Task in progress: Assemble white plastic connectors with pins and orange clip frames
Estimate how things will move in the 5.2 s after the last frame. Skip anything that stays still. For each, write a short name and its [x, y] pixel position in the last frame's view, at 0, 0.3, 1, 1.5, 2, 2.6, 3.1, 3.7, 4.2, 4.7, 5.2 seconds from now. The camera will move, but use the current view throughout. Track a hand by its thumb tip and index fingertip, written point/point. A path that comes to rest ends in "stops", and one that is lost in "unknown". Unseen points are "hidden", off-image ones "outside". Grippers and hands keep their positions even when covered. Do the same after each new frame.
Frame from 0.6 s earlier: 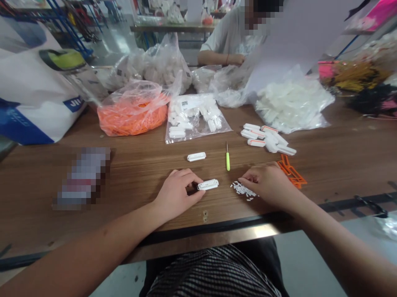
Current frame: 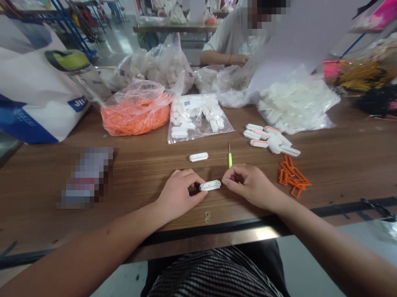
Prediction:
right hand: [226, 180]/[228, 185] [218, 180]/[221, 186] [221, 185]/[219, 189] [242, 181]/[245, 189] [241, 181]/[242, 185] [225, 183]/[227, 188] [219, 184]/[225, 192] [245, 179]/[246, 186] [242, 180]/[246, 186] [243, 177]/[244, 184] [244, 178]/[246, 183]

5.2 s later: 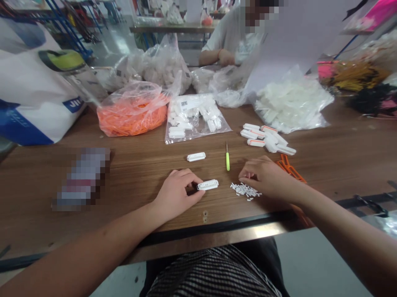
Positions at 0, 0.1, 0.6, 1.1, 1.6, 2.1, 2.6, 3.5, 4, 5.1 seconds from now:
right hand: [242, 177]/[244, 182] [239, 177]/[242, 182] [217, 181]/[219, 185] [222, 186]/[217, 187] [249, 181]/[249, 186] [248, 176]/[251, 183] [249, 179]/[250, 184] [249, 177]/[249, 183] [251, 174]/[250, 179] [252, 175]/[249, 180]

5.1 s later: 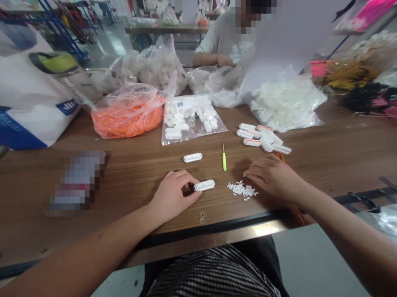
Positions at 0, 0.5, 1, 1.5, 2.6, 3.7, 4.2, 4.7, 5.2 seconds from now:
right hand: [249, 175]/[246, 180] [248, 174]/[251, 183] [249, 173]/[248, 179] [247, 173]/[247, 180] [212, 183]/[214, 188] [254, 176]/[258, 186] [254, 187]/[256, 193] [255, 188]/[259, 194] [258, 184]/[256, 190]

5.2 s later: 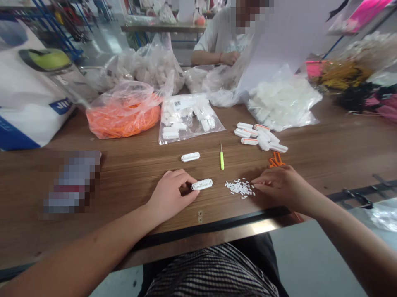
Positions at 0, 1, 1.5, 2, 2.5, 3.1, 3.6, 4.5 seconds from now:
small green-handled screwdriver: [221, 157] [221, 157] [221, 157] [221, 157] [221, 158] [223, 158] [223, 165] [218, 169]
right hand: [256, 183]/[254, 188] [214, 182]/[215, 187] [216, 185]/[213, 188] [211, 188]/[208, 191] [228, 159]/[221, 163] [221, 152]/[226, 157] [211, 167]/[210, 166] [207, 167]/[208, 176]

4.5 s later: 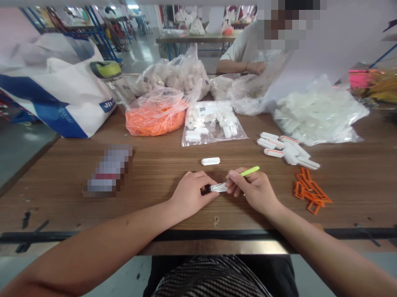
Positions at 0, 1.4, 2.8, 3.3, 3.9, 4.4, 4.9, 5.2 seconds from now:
small green-handled screwdriver: [240, 175] [240, 178] [239, 181] [242, 181] [237, 182] [238, 185] [242, 182] [241, 181]
right hand: [229, 172]/[228, 181] [229, 176]/[226, 188] [228, 178]/[226, 190] [230, 178]/[227, 190] [226, 179]/[225, 193] [228, 182]/[225, 194] [231, 178]/[227, 191] [230, 178]/[227, 190]

